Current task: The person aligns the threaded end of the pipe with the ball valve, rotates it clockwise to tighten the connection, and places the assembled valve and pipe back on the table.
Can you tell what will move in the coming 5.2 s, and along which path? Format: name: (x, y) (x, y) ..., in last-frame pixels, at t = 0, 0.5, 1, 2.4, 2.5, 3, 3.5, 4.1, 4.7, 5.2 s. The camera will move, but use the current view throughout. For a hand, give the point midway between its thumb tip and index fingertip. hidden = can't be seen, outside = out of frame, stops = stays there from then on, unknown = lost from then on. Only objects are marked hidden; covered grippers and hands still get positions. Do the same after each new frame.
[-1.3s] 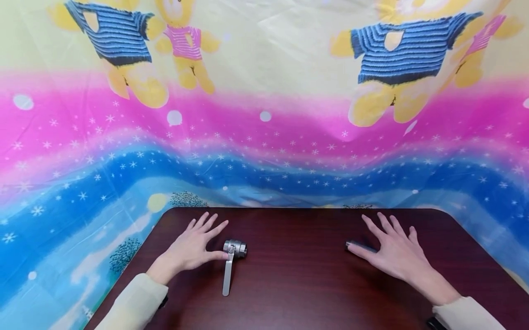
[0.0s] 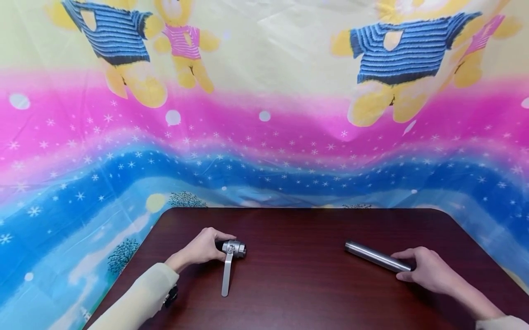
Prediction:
steel ball valve with lever handle: (232, 251) (232, 251) (233, 251) (236, 246) (237, 245) (240, 243) (247, 242) (253, 240) (258, 241) (261, 240)
threaded steel pipe: (379, 258) (379, 257) (381, 258) (381, 254) (381, 254) (372, 250) (355, 245) (333, 242) (320, 241) (316, 241)
left hand: (233, 249) (234, 250) (235, 251) (239, 246) (240, 245) (242, 244) (248, 242) (253, 241) (260, 240) (263, 238)
right hand: (398, 267) (394, 264) (399, 267) (389, 253) (389, 253) (380, 245) (366, 241) (348, 238) (337, 238) (332, 238)

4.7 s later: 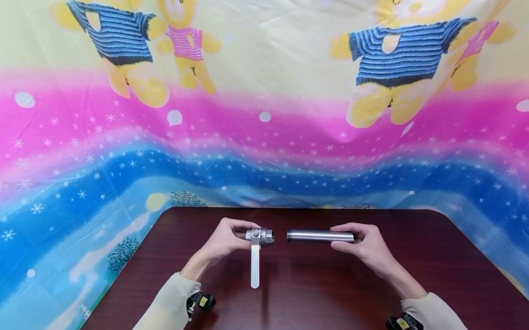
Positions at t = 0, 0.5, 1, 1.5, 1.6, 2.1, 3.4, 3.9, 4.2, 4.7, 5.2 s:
threaded steel pipe: (320, 237) (315, 237) (311, 237) stops
right hand: (336, 237) (331, 237) stops

